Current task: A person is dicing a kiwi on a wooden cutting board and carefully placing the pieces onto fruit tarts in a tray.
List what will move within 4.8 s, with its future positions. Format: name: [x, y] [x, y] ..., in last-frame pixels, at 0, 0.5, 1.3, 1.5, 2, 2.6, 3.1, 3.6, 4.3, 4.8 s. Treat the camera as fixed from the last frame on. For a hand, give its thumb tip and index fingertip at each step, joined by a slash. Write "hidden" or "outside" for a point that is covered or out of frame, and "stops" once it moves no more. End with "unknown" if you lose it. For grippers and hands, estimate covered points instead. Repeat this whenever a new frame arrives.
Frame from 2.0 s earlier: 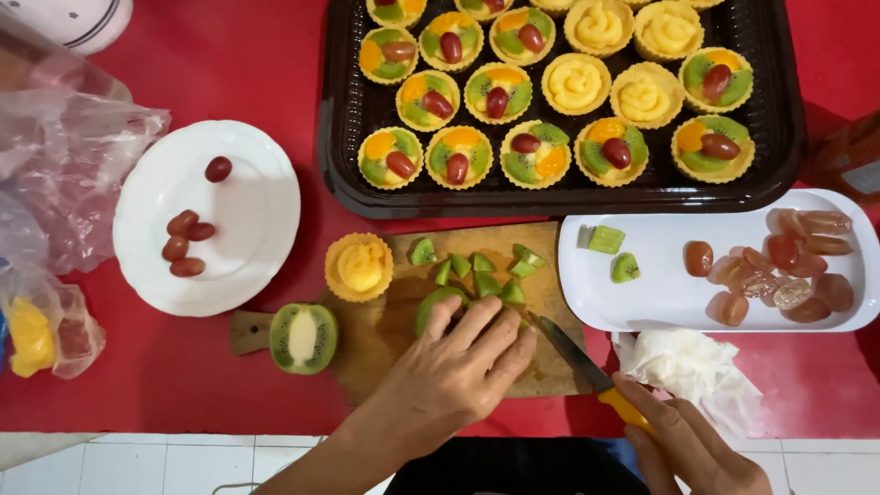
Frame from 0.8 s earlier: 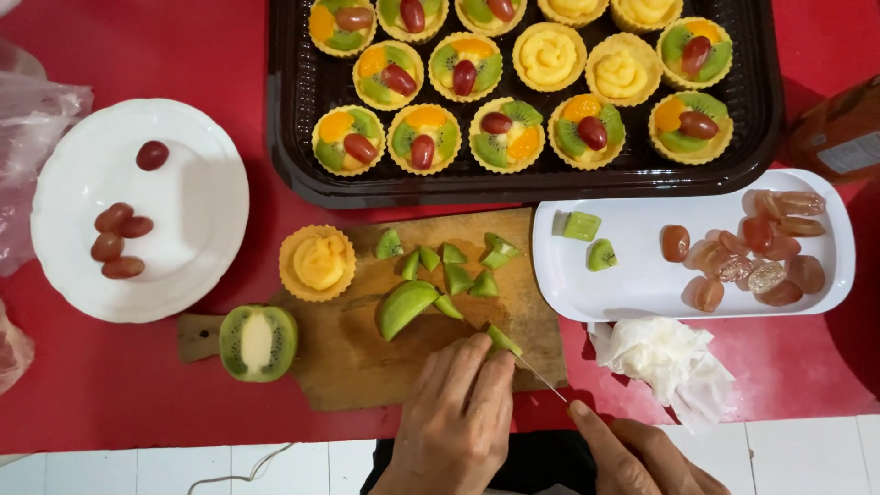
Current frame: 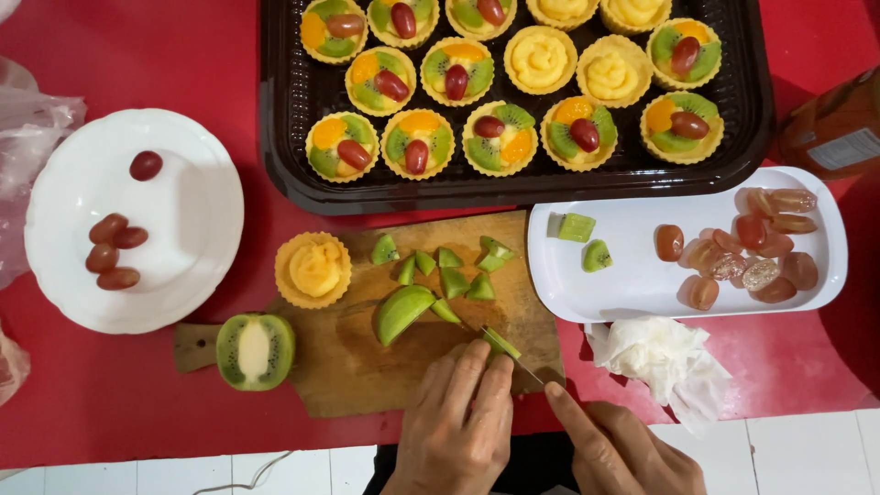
yellow-handled knife: [542, 382] [538, 380] [579, 402] [583, 408] [554, 400] [539, 387] [535, 385] [533, 386] [561, 416] [536, 401]
left hand: [504, 370]/[504, 361] [505, 370]/[505, 362] [499, 365]/[511, 318] [509, 373]/[499, 355] [504, 368]/[499, 360] [494, 372]/[498, 366] [496, 381]/[494, 364] [492, 373]/[494, 364] [488, 381]/[494, 379] [489, 379]/[497, 382]
right hand: [617, 426]/[561, 387] [615, 429]/[558, 384] [646, 458]/[599, 409] [645, 458]/[608, 415] [632, 439]/[576, 405] [610, 430]/[555, 393] [616, 431]/[554, 390] [596, 425]/[540, 380] [636, 464]/[581, 424] [617, 447]/[552, 404]

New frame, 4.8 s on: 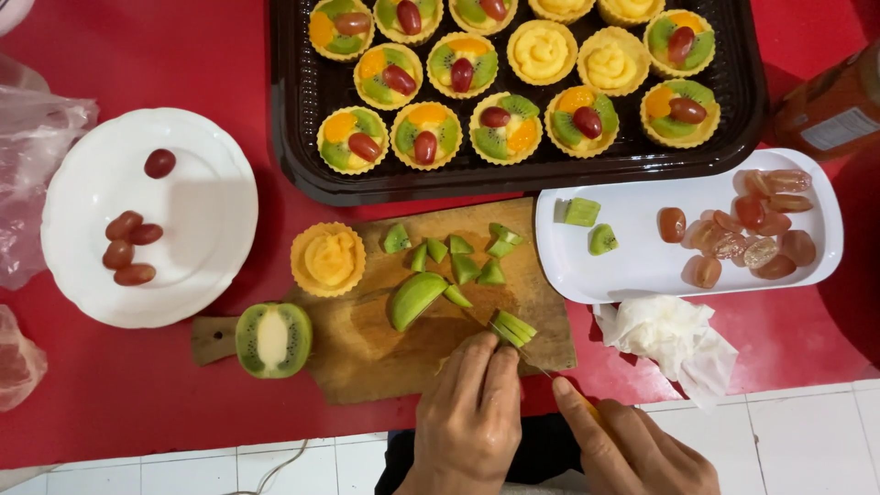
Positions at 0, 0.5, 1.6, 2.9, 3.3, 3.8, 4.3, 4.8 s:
yellow-handled knife: [549, 377] [547, 374] [568, 396] [535, 377] [548, 382] [574, 392] [652, 399] [688, 383]
small peeled kiwi wedge: [512, 329] [511, 328] [513, 330] [512, 331] [514, 328] [523, 324] [552, 295] [580, 266]
left hand: [504, 353]/[512, 357] [501, 355]/[508, 352] [501, 356]/[504, 363] [504, 359]/[506, 360] [502, 353]/[508, 361] [493, 342]/[508, 321] [496, 336]/[577, 302] [554, 272]/[621, 227]
right hand: [629, 417]/[565, 378] [606, 406]/[559, 373] [658, 454]/[586, 402] [577, 416]/[545, 373] [614, 431]/[558, 386] [647, 445]/[587, 396] [695, 458]/[667, 389] [721, 428]/[705, 368]

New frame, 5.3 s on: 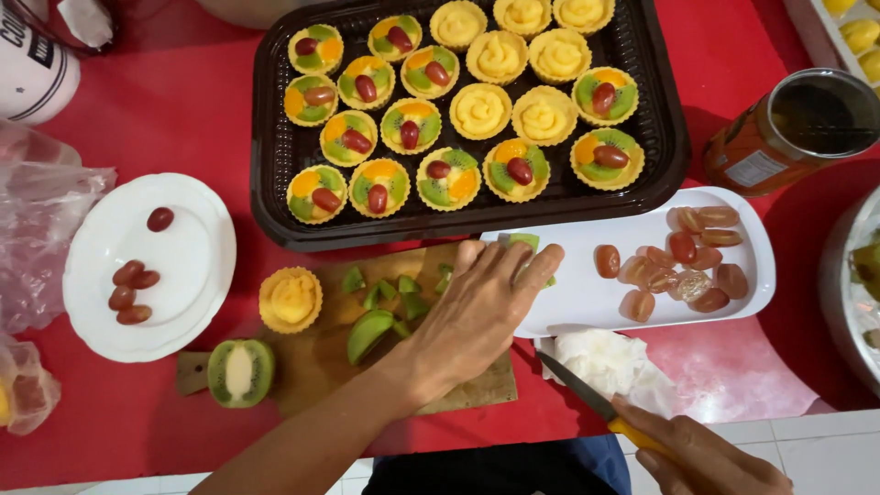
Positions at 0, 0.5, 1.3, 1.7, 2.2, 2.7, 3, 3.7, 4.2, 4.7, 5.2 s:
yellow-handled knife: [610, 417] [537, 421] [496, 393] [585, 346] [580, 356] [444, 393] [422, 394] [408, 401] [399, 390] [393, 386] [412, 391]
large peeled kiwi wedge: [369, 333] [371, 330] [384, 332] [375, 332] [372, 341] [394, 354] [404, 347] [396, 350] stops
left hand: [496, 290]/[557, 252] [368, 341]/[365, 311] [372, 344]/[375, 319] [374, 346]/[375, 318] [379, 353]/[369, 323] [375, 390]/[362, 365] [372, 383]/[364, 370] [352, 383]/[350, 374] [343, 382]/[345, 372] [341, 379]/[345, 370] [351, 387]/[350, 378]
right hand: [640, 446]/[619, 399] [565, 440]/[558, 426] [533, 426]/[503, 374] [616, 382]/[594, 329] [614, 388]/[583, 341] [500, 406]/[454, 387] [482, 413]/[428, 390] [458, 428]/[420, 407] [448, 427]/[408, 398] [441, 422]/[395, 390] [461, 420]/[414, 394]

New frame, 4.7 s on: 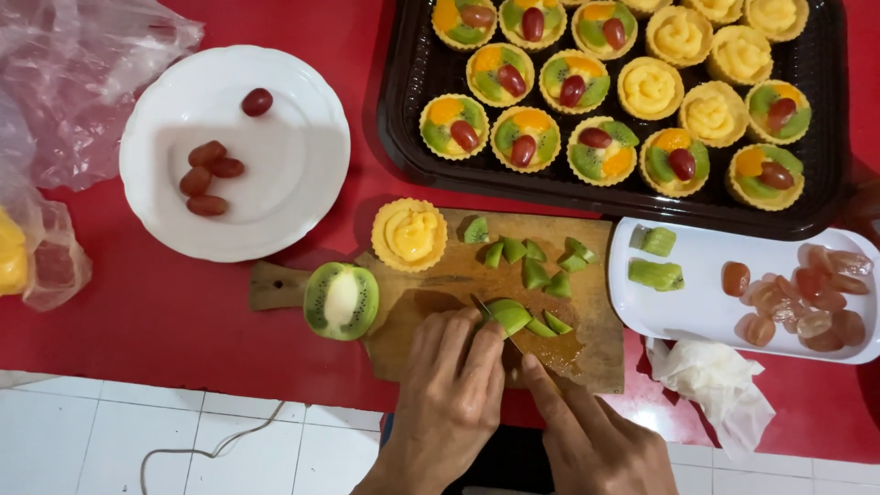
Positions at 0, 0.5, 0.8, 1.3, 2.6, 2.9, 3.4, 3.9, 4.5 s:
yellow-handled knife: [523, 356] [552, 367] [538, 379] [529, 365] [550, 371] [554, 371] [539, 364] [542, 369] [554, 369]
left hand: [493, 337]/[498, 329] [501, 348]/[501, 338] [498, 343]/[501, 338] [493, 341]/[502, 338] [509, 340]/[502, 330] [512, 342]/[509, 315] [503, 336]/[499, 313] [501, 341]/[527, 316] [511, 350]/[499, 315]
right hand: [570, 404]/[535, 362] [603, 408]/[566, 371] [614, 425]/[559, 384] [583, 413]/[546, 373] [612, 417]/[569, 375] [593, 412]/[572, 375] [587, 414]/[554, 370] [591, 418]/[558, 376] [601, 411]/[575, 376]

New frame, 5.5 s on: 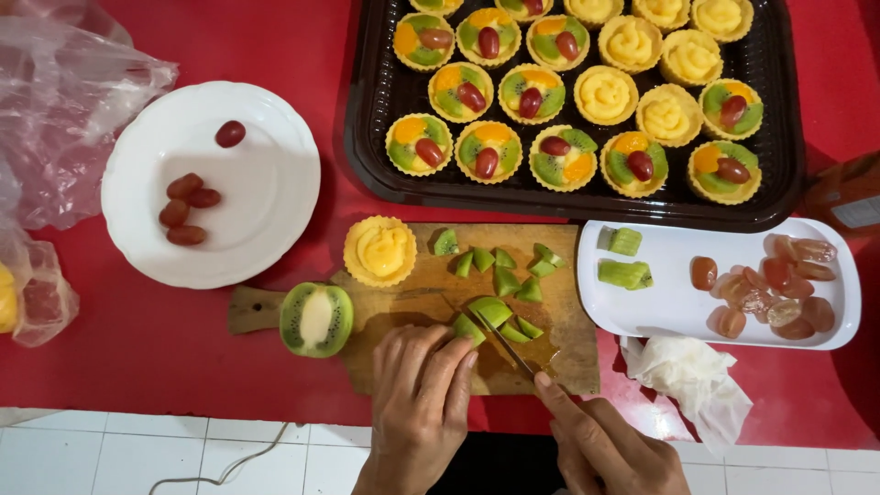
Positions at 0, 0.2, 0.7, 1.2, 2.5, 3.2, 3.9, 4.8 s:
yellow-handled knife: [528, 371] [523, 375] [512, 378] [510, 371] [510, 380] [499, 369] [510, 371] [515, 369]
right hand: [572, 412]/[548, 377] [573, 413]/[543, 379] [576, 421]/[529, 384] [572, 417]/[525, 380] [574, 424]/[529, 384] [545, 413]/[515, 378] [545, 418]/[517, 367] [563, 417]/[534, 372]

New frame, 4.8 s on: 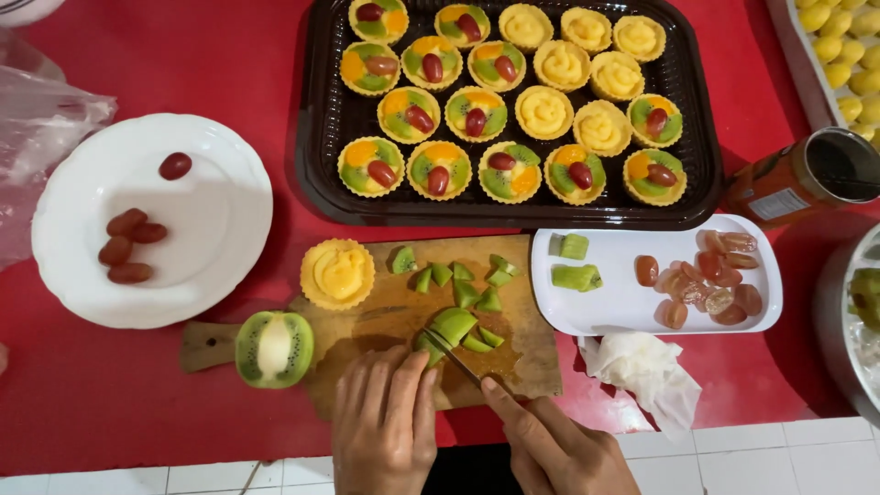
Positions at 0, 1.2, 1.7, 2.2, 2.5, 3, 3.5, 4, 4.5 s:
yellow-handled knife: [478, 382] [610, 351] [628, 357] [525, 394] [487, 394] [477, 397] [472, 400] [460, 385] [450, 375]
left hand: [432, 367]/[427, 353] [434, 373]/[430, 362] [434, 373]/[430, 361] [429, 378]/[426, 363] [430, 374]/[426, 364] [428, 369]/[424, 363] [426, 369]/[425, 364] [411, 374]/[424, 365] [418, 370]/[424, 360]
right hand: [529, 425]/[496, 384] [626, 392]/[625, 341] [641, 400]/[642, 349] [576, 420]/[543, 393] [545, 418]/[502, 392] [534, 424]/[492, 397] [532, 426]/[489, 399] [510, 423]/[475, 389] [509, 421]/[461, 381]

